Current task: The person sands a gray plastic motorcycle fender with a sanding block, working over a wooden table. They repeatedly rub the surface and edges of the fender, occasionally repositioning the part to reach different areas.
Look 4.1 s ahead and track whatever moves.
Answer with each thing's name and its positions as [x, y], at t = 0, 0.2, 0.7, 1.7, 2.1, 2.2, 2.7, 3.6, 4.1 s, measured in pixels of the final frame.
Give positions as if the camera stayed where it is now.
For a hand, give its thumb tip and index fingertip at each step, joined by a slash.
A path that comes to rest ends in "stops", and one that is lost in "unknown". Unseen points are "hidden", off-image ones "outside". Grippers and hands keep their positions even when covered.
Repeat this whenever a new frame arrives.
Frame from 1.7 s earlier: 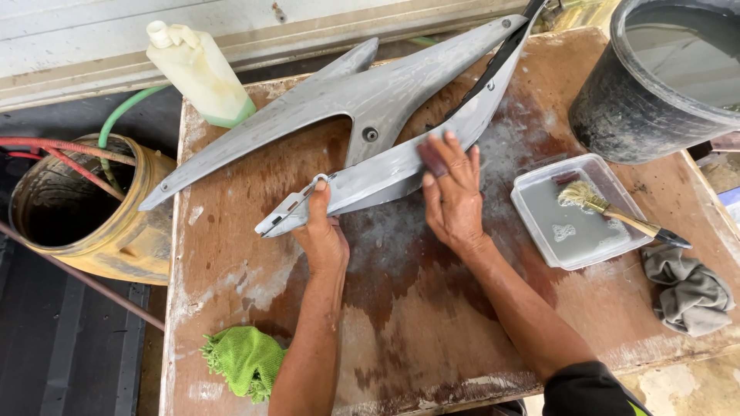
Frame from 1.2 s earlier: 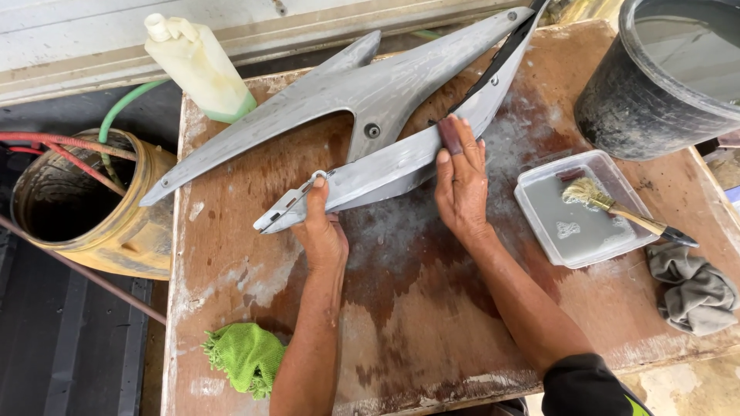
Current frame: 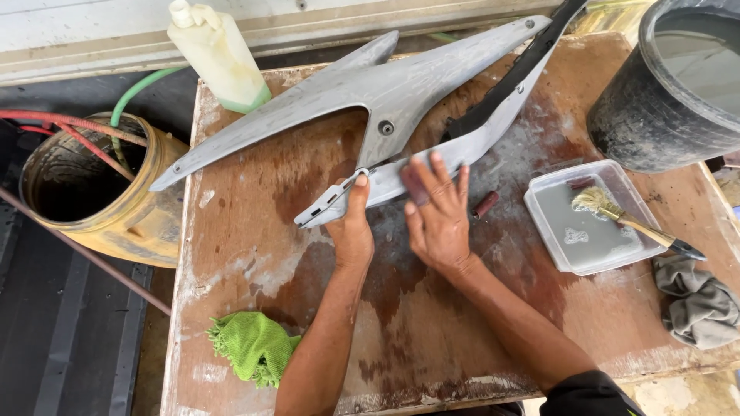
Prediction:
maroon sanding block: [414, 184] [414, 182] [396, 196] [371, 219] [395, 197] [399, 194] [390, 209] [403, 191] [427, 174]
left hand: [366, 178]/[363, 190] [369, 177]/[369, 190] [311, 197]/[350, 191] [326, 192]/[362, 192] [326, 195]/[360, 194] [328, 196]/[360, 195] [326, 197]/[360, 196] [323, 198]/[356, 203] [316, 200]/[350, 204]
right hand: [407, 200]/[402, 168] [406, 198]/[401, 165] [392, 213]/[383, 181] [369, 233]/[356, 208] [391, 213]/[381, 185] [394, 209]/[385, 178] [384, 222]/[375, 193] [397, 207]/[390, 174] [419, 191]/[416, 160]

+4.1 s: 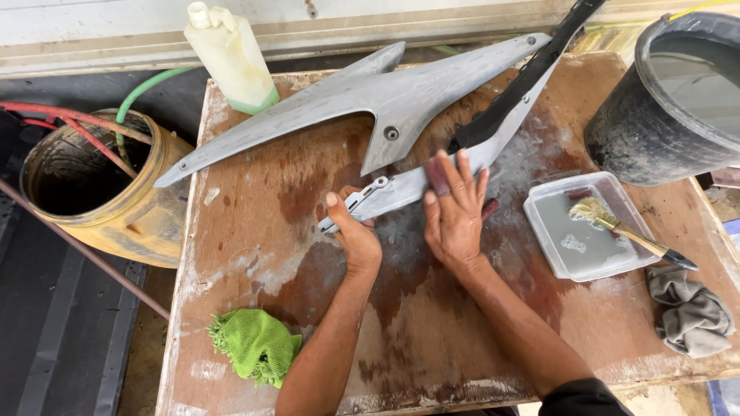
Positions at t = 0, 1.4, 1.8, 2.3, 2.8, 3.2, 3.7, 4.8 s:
curved gray plastic fender: [472, 154] [469, 155] [474, 158] [475, 158] [475, 152] [462, 157] [457, 162] [496, 167]
maroon sanding block: [437, 176] [464, 163] [467, 162] [465, 162] [466, 161] [466, 164] [458, 171] [416, 219]
left hand: [327, 197]/[360, 202] [312, 197]/[328, 191] [350, 202]/[338, 190] [324, 191]/[318, 175] [381, 173]/[364, 173] [373, 171]/[359, 183] [373, 179]/[362, 197] [384, 196]/[383, 218]
right hand: [429, 192]/[427, 161] [455, 179]/[458, 150] [457, 175]/[459, 150] [455, 175]/[457, 150] [456, 174]/[458, 149] [457, 179]/[456, 154] [452, 185]/[449, 161] [413, 232]/[404, 212]

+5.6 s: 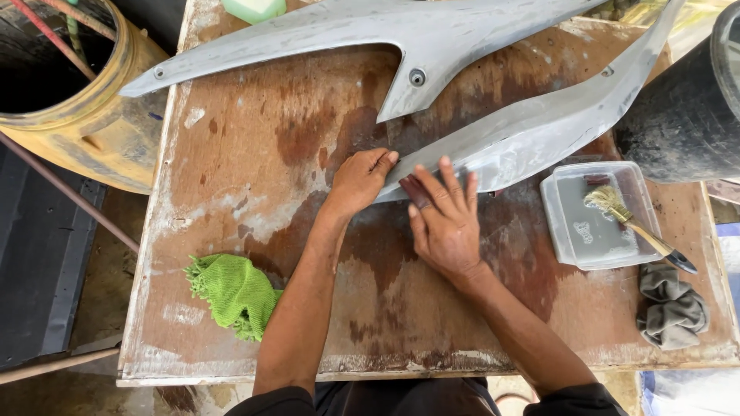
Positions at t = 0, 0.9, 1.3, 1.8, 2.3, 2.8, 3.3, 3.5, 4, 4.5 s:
curved gray plastic fender: [520, 139] [520, 142] [521, 136] [520, 142] [518, 143] [517, 146] [519, 148] [517, 147] [515, 157] [515, 153]
maroon sanding block: [415, 191] [407, 196] [474, 165] [531, 142] [531, 148] [533, 148] [563, 137] [557, 140] [556, 148] [513, 163]
left hand: [394, 156]/[392, 176] [388, 155]/[398, 168] [412, 169]/[394, 178] [418, 169]/[391, 179] [419, 170]/[392, 180] [420, 169]/[392, 181] [418, 172]/[390, 182] [412, 162]/[388, 168] [456, 190]/[424, 156] [454, 192]/[424, 156]
right hand: [412, 204]/[408, 183] [407, 210]/[403, 191] [469, 177]/[466, 158] [529, 156]/[525, 133] [528, 159]/[523, 135] [524, 160]/[524, 137] [554, 147]/[555, 121] [545, 153]/[546, 131] [548, 159]/[550, 136] [506, 177]/[503, 153]

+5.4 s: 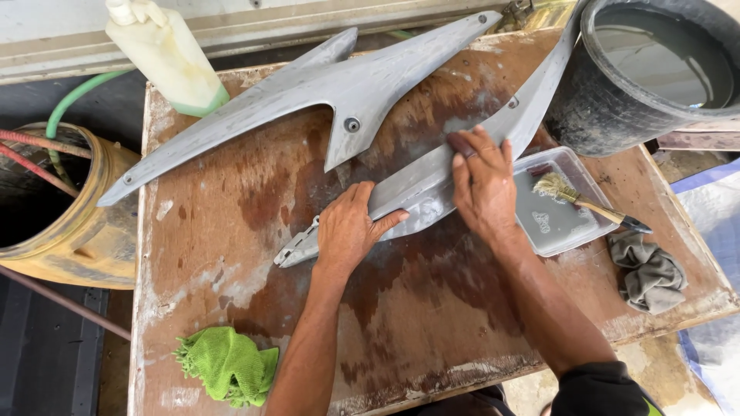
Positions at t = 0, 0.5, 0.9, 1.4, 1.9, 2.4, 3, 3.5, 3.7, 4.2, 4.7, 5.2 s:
curved gray plastic fender: [445, 168] [445, 166] [445, 165] [447, 162] [446, 167] [444, 168] [433, 167] [427, 166] [424, 163] [416, 157] stops
maroon sanding block: [460, 144] [432, 164] [429, 160] [445, 158] [470, 146] [487, 138] [472, 163] [467, 165] [434, 192] [440, 172] [435, 165] [432, 175]
left hand: [404, 216]/[373, 191] [402, 216]/[371, 191] [404, 216]/[373, 192] [405, 214]/[373, 192] [405, 215]/[373, 191] [403, 213]/[370, 191] [392, 204]/[362, 185] [386, 203]/[355, 187] [382, 197]/[353, 184] [371, 190]/[344, 175] [368, 181]/[345, 175] [376, 182]/[363, 159]
right hand: [457, 157]/[450, 140] [431, 176]/[424, 170] [430, 172]/[424, 165] [442, 173]/[434, 158] [468, 157]/[458, 144] [483, 150]/[476, 130] [466, 177]/[463, 154] [459, 179]/[457, 152] [427, 207]/[421, 182] [435, 187]/[429, 164] [432, 180]/[428, 163] [432, 187]/[422, 172]

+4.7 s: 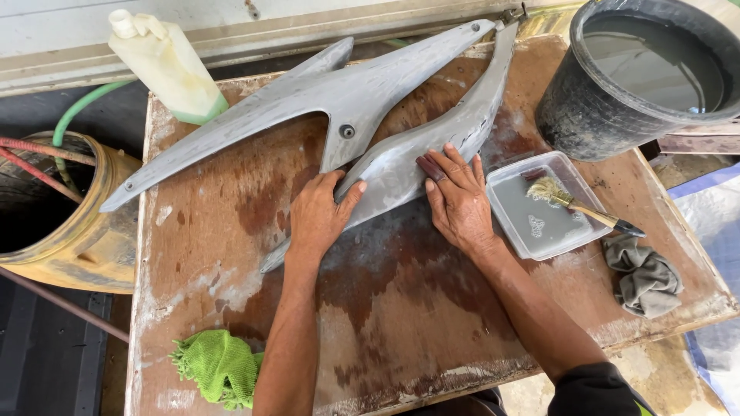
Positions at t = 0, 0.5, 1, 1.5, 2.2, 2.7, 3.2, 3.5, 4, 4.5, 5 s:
maroon sanding block: [429, 166] [426, 176] [529, 214] [547, 229] [441, 163] [401, 173] [389, 179] [381, 181] [412, 160] [438, 139] [398, 158]
left hand: [364, 183]/[342, 177] [372, 183]/[360, 161] [515, 216]/[516, 210] [528, 208]/[518, 213] [396, 167]/[394, 144] [361, 181]/[345, 161] stops
right hand: [426, 181]/[423, 165] [426, 188]/[416, 174] [524, 225]/[538, 228] [534, 238]/[543, 241] [437, 180]/[432, 164] [398, 186]/[397, 180] [386, 190]/[382, 177] [381, 193]/[376, 181] [411, 171]/[414, 178] [436, 150]/[431, 140] [396, 170]/[393, 161]

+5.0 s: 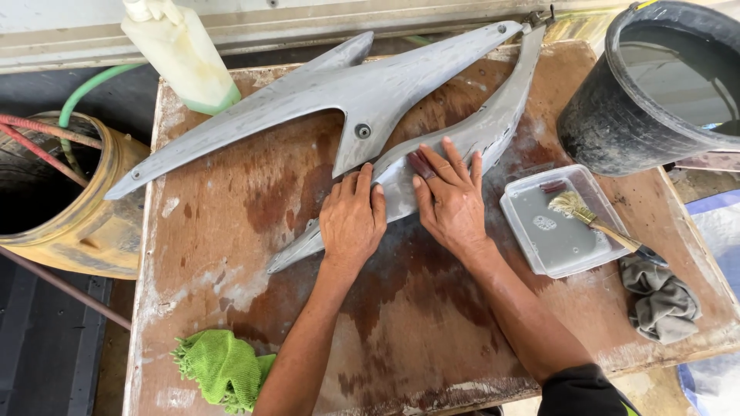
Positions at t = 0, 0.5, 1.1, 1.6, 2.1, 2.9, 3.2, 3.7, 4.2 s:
curved gray plastic fender: [430, 165] [432, 164] [432, 163] [434, 164] [435, 161] [443, 158] [447, 158] [452, 157] [445, 154]
maroon sanding block: [420, 164] [436, 153] [426, 168] [459, 148] [456, 155] [408, 189] [360, 228] [334, 242] [311, 257]
left hand: [377, 188]/[368, 166] [379, 188]/[370, 165] [378, 188]/[369, 165] [378, 187]/[369, 165] [379, 186]/[370, 164] [333, 220]/[340, 196] [326, 227]/[334, 208] [319, 211]/[335, 211] [316, 208]/[325, 225]
right hand: [416, 177]/[414, 166] [431, 166]/[428, 149] [426, 178]/[423, 174] [458, 159]/[461, 166] [455, 167]/[450, 163] [406, 201]/[407, 197] [358, 238]/[351, 225] [333, 254]/[330, 244] [314, 265]/[305, 252]

